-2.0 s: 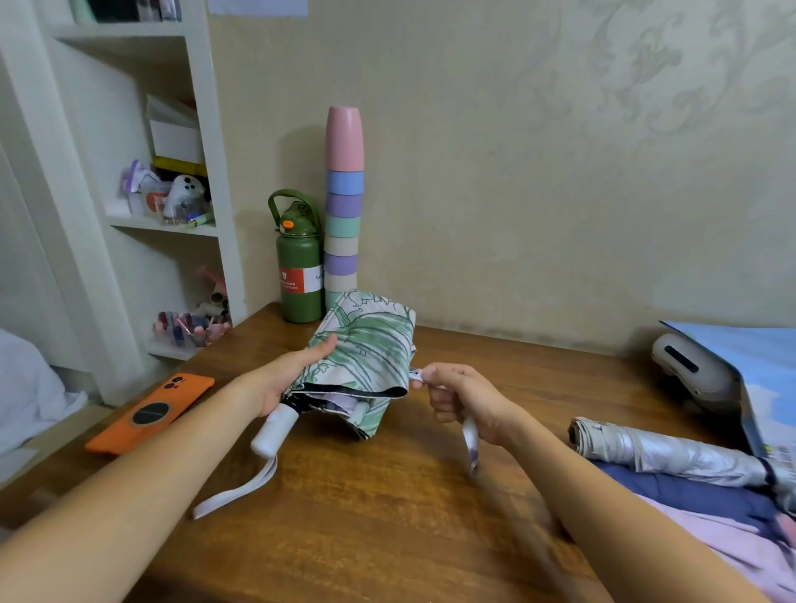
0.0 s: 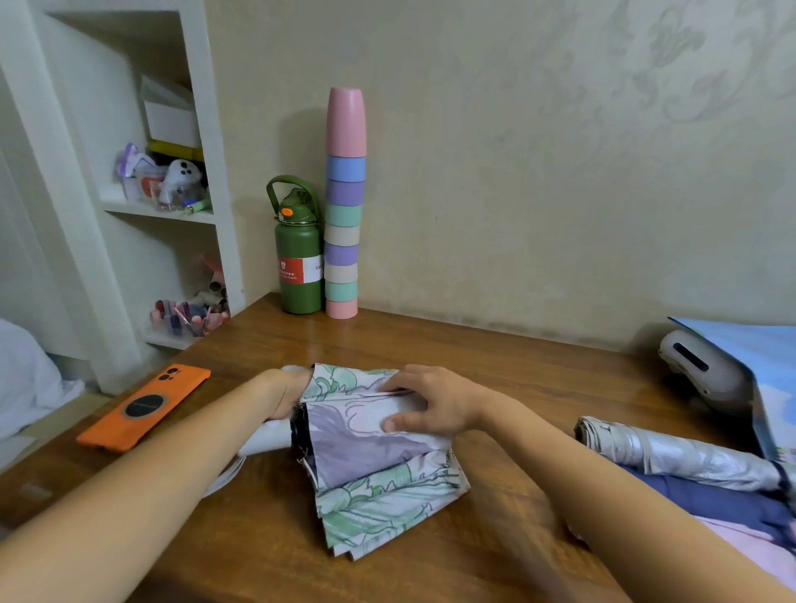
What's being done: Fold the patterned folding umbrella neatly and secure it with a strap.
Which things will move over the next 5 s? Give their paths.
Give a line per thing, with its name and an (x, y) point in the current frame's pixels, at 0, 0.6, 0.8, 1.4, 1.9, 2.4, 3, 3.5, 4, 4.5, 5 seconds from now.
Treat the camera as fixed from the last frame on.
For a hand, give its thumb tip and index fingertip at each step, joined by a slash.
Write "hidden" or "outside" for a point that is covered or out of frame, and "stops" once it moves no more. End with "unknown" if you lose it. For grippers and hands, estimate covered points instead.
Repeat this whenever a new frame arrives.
green patterned folding umbrella: (367, 441) (370, 436) (370, 425) (375, 412) (390, 373) (351, 375) (382, 408) (383, 422) (384, 417) (379, 402) (387, 404)
left hand: (337, 383)/(335, 398) (350, 348)/(361, 402) (354, 331)/(343, 373) (377, 401)/(378, 382) (381, 371)/(385, 364) (354, 375)/(332, 367) (345, 399)/(363, 398) (377, 375)/(384, 406) (405, 405)/(368, 399) (402, 379)/(379, 389) (403, 425)/(389, 395)
right hand: (383, 423)/(381, 389) (390, 450)/(400, 413) (400, 433)/(403, 401) (393, 378)/(420, 361) (438, 348)/(401, 373) (421, 376)/(434, 397) (393, 324)/(379, 333) (399, 345)/(391, 352) (386, 324)/(375, 325) (407, 430)/(412, 366) (418, 395)/(422, 403)

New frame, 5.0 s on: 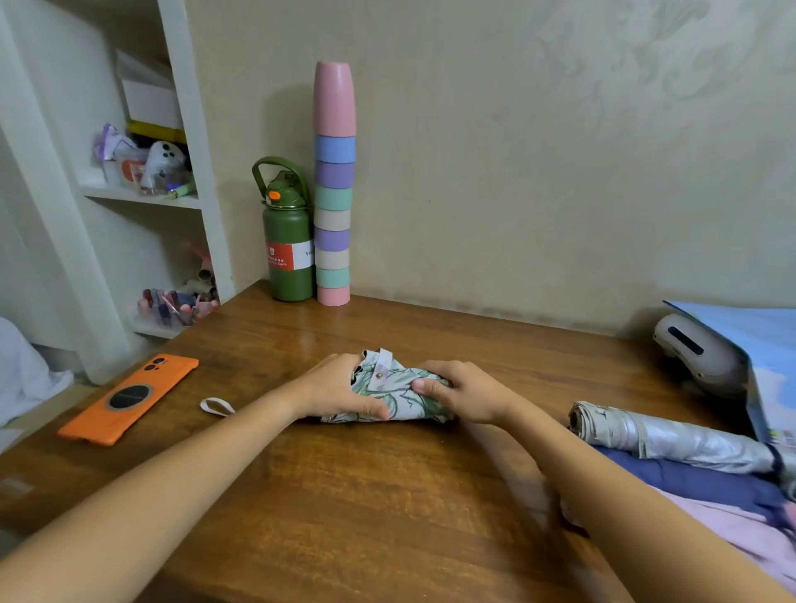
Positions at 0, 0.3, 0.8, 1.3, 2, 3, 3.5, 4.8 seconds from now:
left hand: (396, 413)/(382, 382) (395, 396)/(387, 374) (393, 382)/(392, 363) (396, 390)/(364, 373) (394, 370)/(356, 384) (377, 359)/(352, 374) (371, 368)/(359, 372) (380, 351)/(374, 376)
right hand: (411, 382)/(415, 390) (442, 342)/(434, 351) (422, 385)/(439, 365) (438, 358)/(442, 368) (409, 358)/(422, 364) (406, 354)/(408, 380) (411, 356)/(415, 384) (405, 371)/(420, 386)

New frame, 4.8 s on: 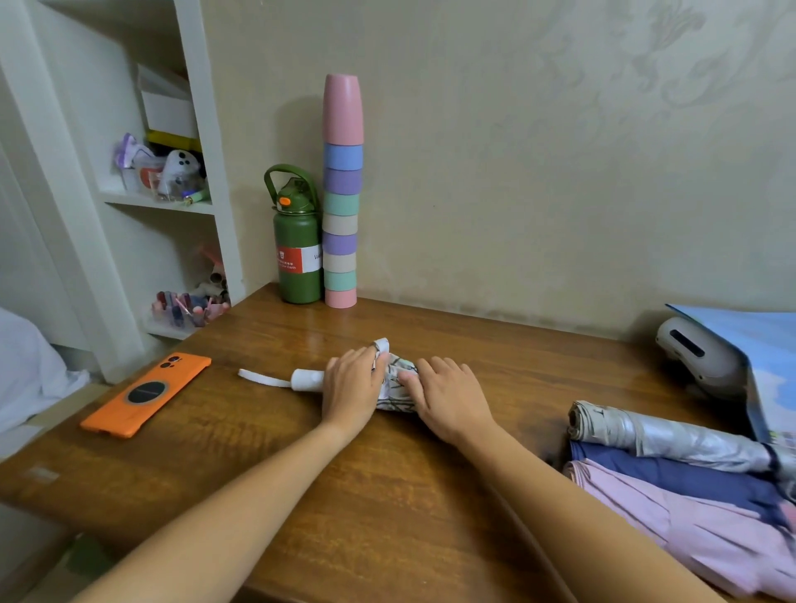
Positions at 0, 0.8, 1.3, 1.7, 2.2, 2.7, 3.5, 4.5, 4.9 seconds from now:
green patterned folding umbrella: (392, 384) (397, 387) (400, 388) (398, 387) (393, 387) (388, 389) (387, 394) (382, 333) (396, 350)
left hand: (384, 350)/(378, 375) (384, 352)/(376, 379) (384, 353)/(375, 379) (379, 353)/(374, 380) (377, 352)/(374, 379) (379, 357)/(364, 351) (394, 419)/(383, 384) (400, 349)/(401, 359) (400, 365)/(397, 341)
right hand: (408, 369)/(423, 385) (446, 353)/(453, 355) (450, 372)/(450, 375) (461, 341)/(462, 358) (391, 385)/(410, 361) (416, 356)/(426, 391) (422, 361)/(423, 387) (392, 381)/(389, 386) (434, 360)/(429, 376)

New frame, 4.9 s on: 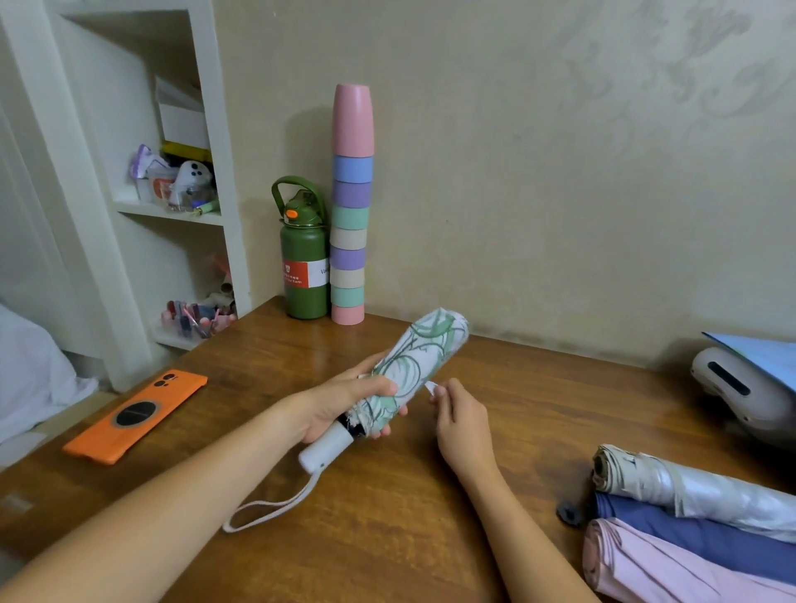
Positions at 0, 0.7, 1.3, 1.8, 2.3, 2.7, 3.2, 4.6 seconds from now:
green patterned folding umbrella: (400, 377) (381, 365) (416, 374) (407, 379) (420, 382) (416, 385) (418, 386) (423, 399)
left hand: (403, 395)/(402, 367) (380, 379)/(384, 383) (424, 393)/(397, 380) (406, 393)/(401, 355) (397, 417)/(408, 370) (401, 413)/(407, 370) (408, 415)/(407, 369) (430, 411)/(436, 368)
right hand: (442, 389)/(436, 407) (415, 393)/(419, 434) (432, 390)/(437, 424) (431, 392)/(419, 410) (442, 399)/(434, 395) (435, 400)/(426, 400) (436, 407)/(429, 396) (436, 398)/(431, 394)

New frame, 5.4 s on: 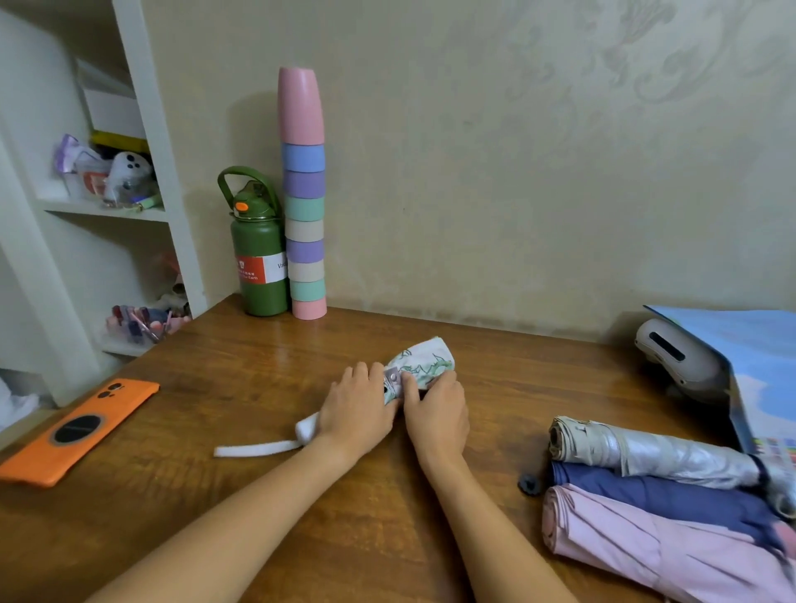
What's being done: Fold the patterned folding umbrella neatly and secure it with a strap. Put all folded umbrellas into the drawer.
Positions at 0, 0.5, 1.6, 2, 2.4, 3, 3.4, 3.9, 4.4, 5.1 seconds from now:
green patterned folding umbrella: (393, 383) (419, 383) (640, 486) (644, 486) (644, 486) (644, 486) (644, 486) (644, 486) (658, 493) (649, 461)
silver folding umbrella: (659, 455) (659, 455) (659, 455) (659, 455) (659, 455) (659, 455) (659, 455) (659, 455) (659, 455) (643, 429)
pink folding umbrella: (665, 547) (665, 547) (665, 547) (665, 547) (665, 547) (665, 547) (665, 547) (665, 547) (665, 547) (693, 577)
left hand: (399, 387)/(381, 371) (370, 378)/(399, 385) (710, 564)/(695, 445) outside outside outside outside outside outside/(664, 454) (649, 585)/(674, 553)
right hand: (409, 371)/(433, 387) (403, 403)/(416, 370) (738, 568)/(735, 499) outside outside outside outside outside (705, 531)/(707, 445) (645, 516)/(681, 456)

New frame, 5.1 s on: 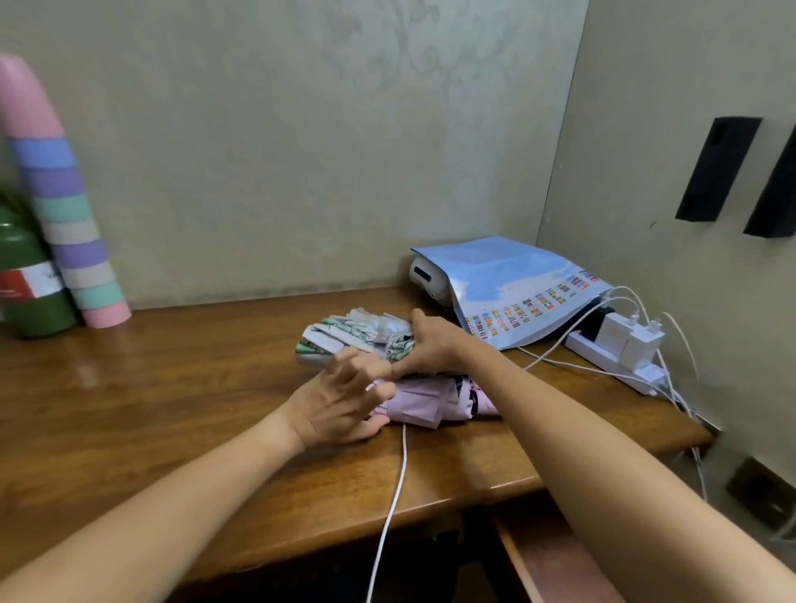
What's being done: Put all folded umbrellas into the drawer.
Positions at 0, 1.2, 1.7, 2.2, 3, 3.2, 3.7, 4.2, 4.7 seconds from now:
green patterned folding umbrella: (379, 341) (661, 499) (711, 562) (576, 555) (532, 561) stops
silver folding umbrella: (379, 323) (686, 483) (730, 521) (597, 539) (548, 548) stops
navy folding umbrella: hidden (432, 372) (426, 373) (430, 370) (533, 399) (601, 461) (653, 508) (691, 557) (613, 499)
pink folding umbrella: (410, 400) (422, 397) (420, 398) (420, 397) (512, 433) (561, 482) (639, 549) outside (607, 546)
left hand: (386, 415)/(387, 386) (433, 429)/(416, 362) (433, 434)/(408, 372) (428, 437)/(415, 369) (518, 480)/(537, 389) (548, 527)/(606, 456) (622, 585)/(662, 477) (451, 376)/(437, 336) (426, 371)/(412, 349)
right hand: (385, 377)/(410, 335) (644, 533)/(692, 517) (699, 597)/(754, 567) (549, 576)/(597, 545) (684, 546)/(658, 544) (716, 480)/(691, 481) (636, 585)/(670, 476) outside (573, 517)/(626, 493)

